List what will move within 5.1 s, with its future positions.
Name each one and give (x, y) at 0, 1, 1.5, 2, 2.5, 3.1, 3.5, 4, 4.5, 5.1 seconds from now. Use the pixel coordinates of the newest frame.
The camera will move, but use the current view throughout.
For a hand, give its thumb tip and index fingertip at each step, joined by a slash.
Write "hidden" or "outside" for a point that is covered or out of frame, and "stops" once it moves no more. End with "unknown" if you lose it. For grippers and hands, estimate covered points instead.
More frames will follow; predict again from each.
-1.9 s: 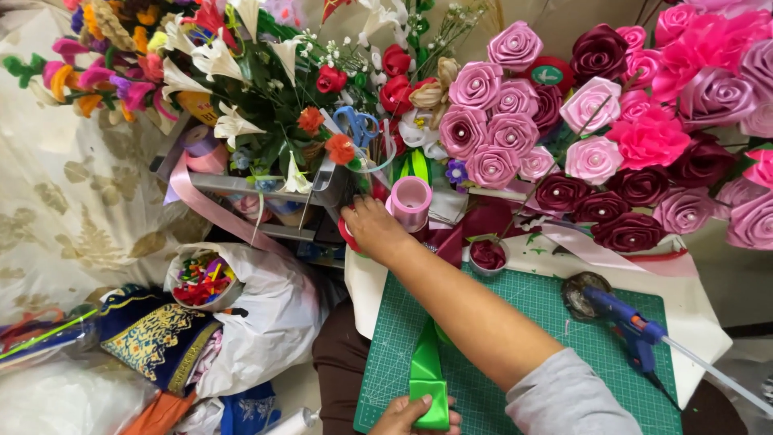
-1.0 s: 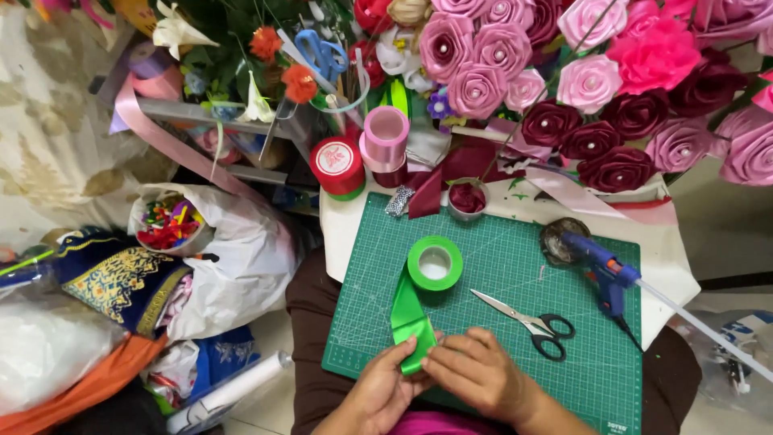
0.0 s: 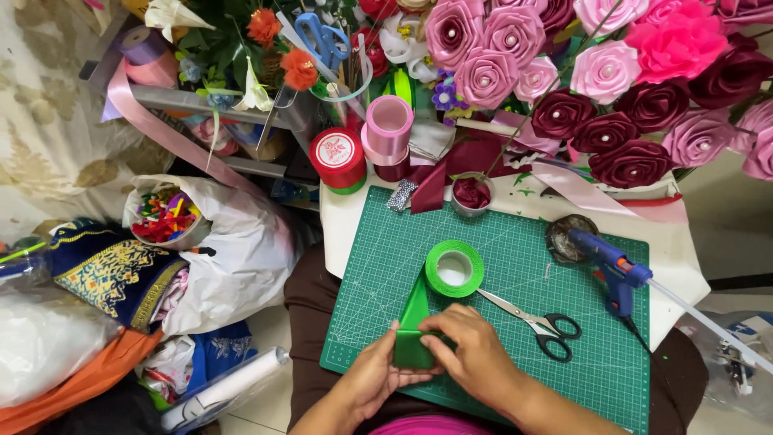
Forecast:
green ribbon wrapped on a cardboard square: (414, 349) (411, 355) (395, 346) (413, 331) (409, 322) (412, 320) (397, 332) (401, 342) stops
black-handled scissors: (534, 321) (534, 321) (534, 321) (534, 321) (538, 330) (548, 370) (481, 389) (454, 377) stops
small maroon ribbon scrap: (509, 385) (509, 385) (513, 385) (518, 273) (505, 253) stops
left hand: (397, 322)/(427, 338) (417, 340)/(439, 346) (401, 333)/(424, 340) (421, 319)/(442, 327) (421, 314)/(440, 322) (422, 315)/(440, 326) (404, 328)/(425, 341) (410, 343)/(426, 357) stops
right hand: (422, 340)/(421, 331) (497, 302)/(494, 278) (524, 387)/(529, 369) (539, 286)/(543, 262) (549, 365)/(558, 342) (557, 404)/(574, 396) (487, 431)/(483, 416) (464, 414)/(448, 397) (458, 415)/(453, 400) (451, 415)/(457, 402)

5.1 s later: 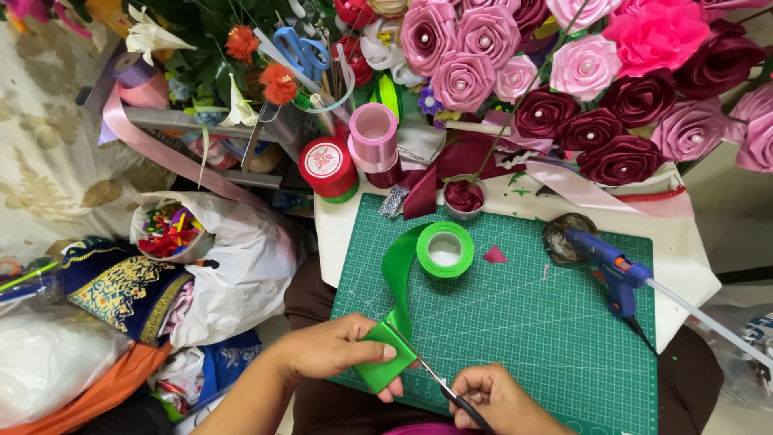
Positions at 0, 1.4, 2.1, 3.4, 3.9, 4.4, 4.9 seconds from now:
green ribbon wrapped on a cardboard square: (385, 355) (418, 327) (456, 330) (409, 276) (392, 265) (411, 267) (413, 269)
black-handled scissors: (443, 385) (524, 341) (550, 362) (520, 341) (542, 349) (465, 366) (462, 362)
left hand: (393, 356)/(412, 369) (412, 320)/(449, 295) (450, 331)/(471, 302) (400, 283)/(409, 281) (384, 277)/(393, 267) (403, 278)/(415, 272) (406, 280)/(418, 275)
right hand: (445, 424)/(452, 410) (545, 371)/(550, 360) (467, 340)/(468, 332) (548, 368)/(555, 354) (528, 392)/(523, 382) (462, 405)/(454, 407) (471, 399)/(453, 401)

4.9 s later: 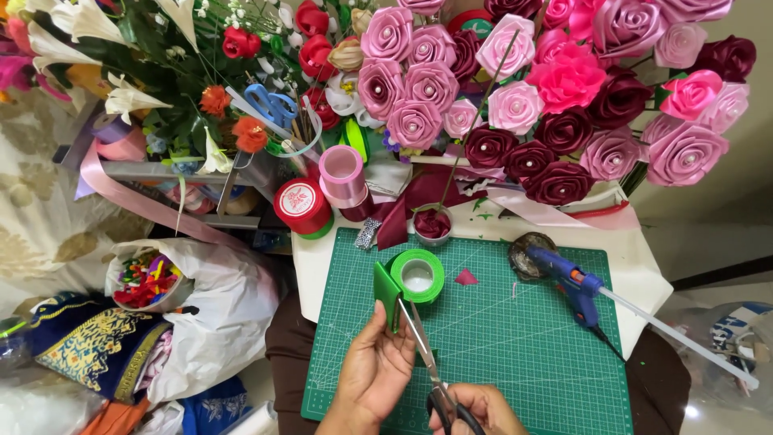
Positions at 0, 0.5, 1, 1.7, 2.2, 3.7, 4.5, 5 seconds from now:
green ribbon wrapped on a cardboard square: (386, 295) (386, 296) (400, 305) (416, 319) (421, 319) (452, 337) stops
black-handled scissors: (436, 381) (435, 378) (451, 369) (466, 363) (472, 365) (494, 364) stops
left hand: (380, 306)/(392, 300) (380, 306)/(393, 300) (387, 310)/(396, 302) (403, 321)/(406, 320) (407, 318)/(409, 322) (436, 333)/(434, 338) (438, 332)/(438, 334) (438, 334)/(429, 345)
right hand: (447, 418)/(433, 424) (442, 416)/(432, 425) (462, 410)/(446, 413) (499, 391)/(465, 416) (503, 403)/(483, 421) (504, 404)/(493, 414) (505, 394)/(492, 412) (511, 392)/(483, 409)

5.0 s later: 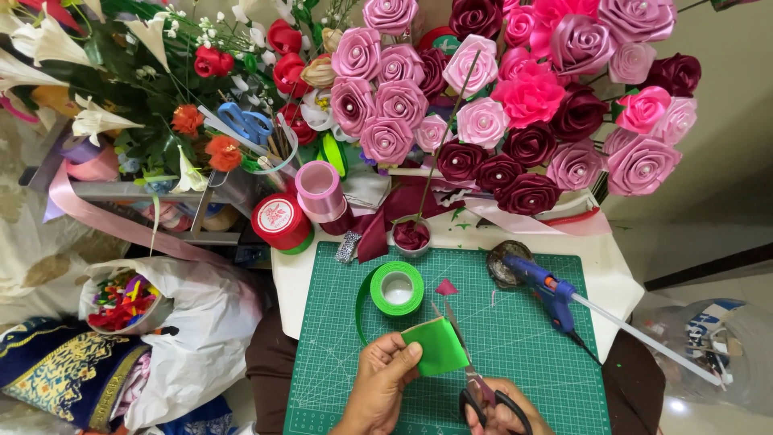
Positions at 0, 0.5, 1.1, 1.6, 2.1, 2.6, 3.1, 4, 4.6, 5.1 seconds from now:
green ribbon wrapped on a cardboard square: (436, 347) (444, 320) (430, 290) (427, 299) (427, 296) (450, 311) (449, 300) (419, 280) (395, 282) (384, 282)
black-handled scissors: (472, 373) (484, 347) (485, 326) (487, 332) (478, 336) (474, 352) (474, 352) (475, 336) (477, 333) (494, 352)
left hand: (421, 345)/(413, 356) (431, 317)/(418, 323) (417, 290)/(411, 293) (414, 295)/(421, 284) (416, 295)/(425, 282) (440, 309)/(441, 302) (427, 303)/(433, 282) (409, 287)/(411, 280) (391, 293)/(403, 286) (379, 292)/(390, 283)
right hand: (493, 400)/(467, 419) (502, 359)/(472, 379) (477, 349)/(494, 353) (504, 358)/(510, 347) (496, 362)/(503, 354) (469, 322)/(471, 306) (455, 321)/(462, 317) (501, 347)/(508, 324) (493, 372)/(511, 347) (517, 381)/(533, 366)

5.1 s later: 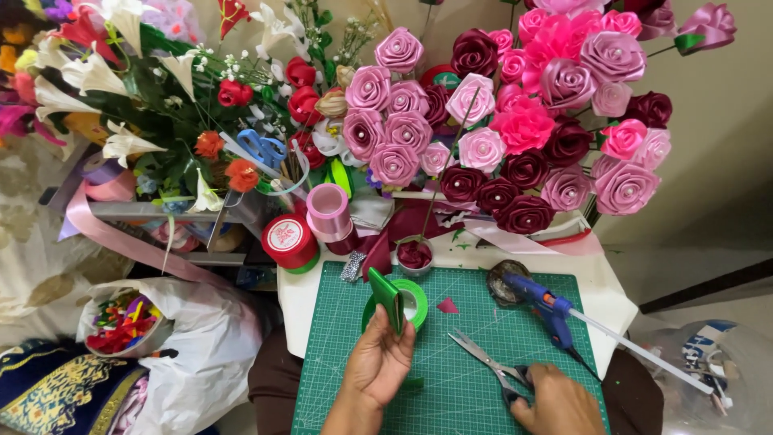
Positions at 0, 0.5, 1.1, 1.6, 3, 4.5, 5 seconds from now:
green ribbon wrapped on a cardboard square: (386, 300) (389, 296) (398, 300) (417, 317) (437, 336) (449, 350) (447, 349)
black-handled scissors: (494, 366) (486, 380) (455, 385) (464, 369) (482, 371) (491, 378) (488, 376)
left hand: (382, 309)/(392, 300) (384, 306)/(394, 297) (393, 309)/(401, 300) (409, 320)/(415, 310) (425, 336)/(418, 336) (437, 349)/(430, 346) (435, 349)/(429, 346)
right hand: (517, 399)/(532, 384) (479, 421)/(463, 410) (443, 419)/(444, 430) (465, 385)/(449, 409) (512, 397)/(464, 399) (519, 405)/(493, 427) (511, 402)/(492, 426)

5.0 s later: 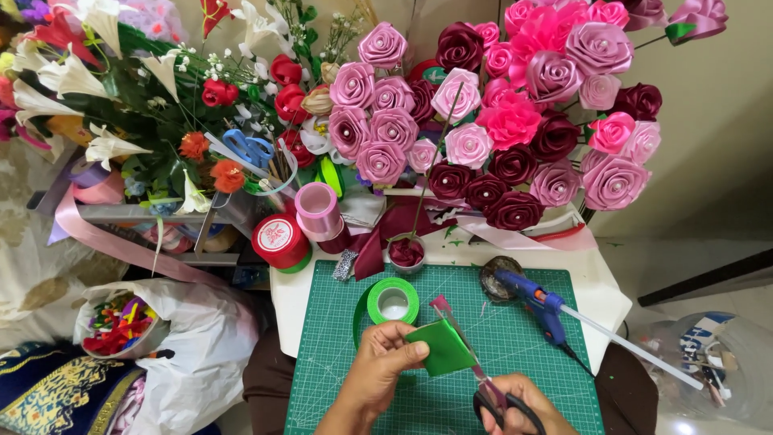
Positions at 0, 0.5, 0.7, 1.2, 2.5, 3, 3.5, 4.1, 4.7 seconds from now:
green ribbon wrapped on a cardboard square: (441, 348) (445, 353) (441, 347) (398, 343) (432, 336) (432, 341) (429, 334) (430, 350) (417, 376)
black-handled scissors: (481, 376) (484, 374) (483, 364) (501, 364) (492, 361) (492, 361) (492, 361) (492, 361) hidden
green ribbon square: hidden hidden hidden hidden hidden hidden hidden (429, 364) (445, 345)
left hand: (429, 349)/(423, 346) (433, 352)/(427, 348) (427, 345)/(423, 340) (399, 343)/(400, 336) (421, 343)/(416, 336) (421, 347)/(415, 341) (421, 344)/(416, 338) (413, 356)/(417, 351) (405, 366)/(395, 372)
right hand: (504, 401)/(487, 425) (500, 394)/(489, 419) (487, 389)/(494, 408) (519, 393)/(534, 377) (446, 346)/(462, 334) (443, 352)/(455, 335) (444, 349)/(449, 342) (446, 365)/(450, 361) (462, 339)/(464, 334)

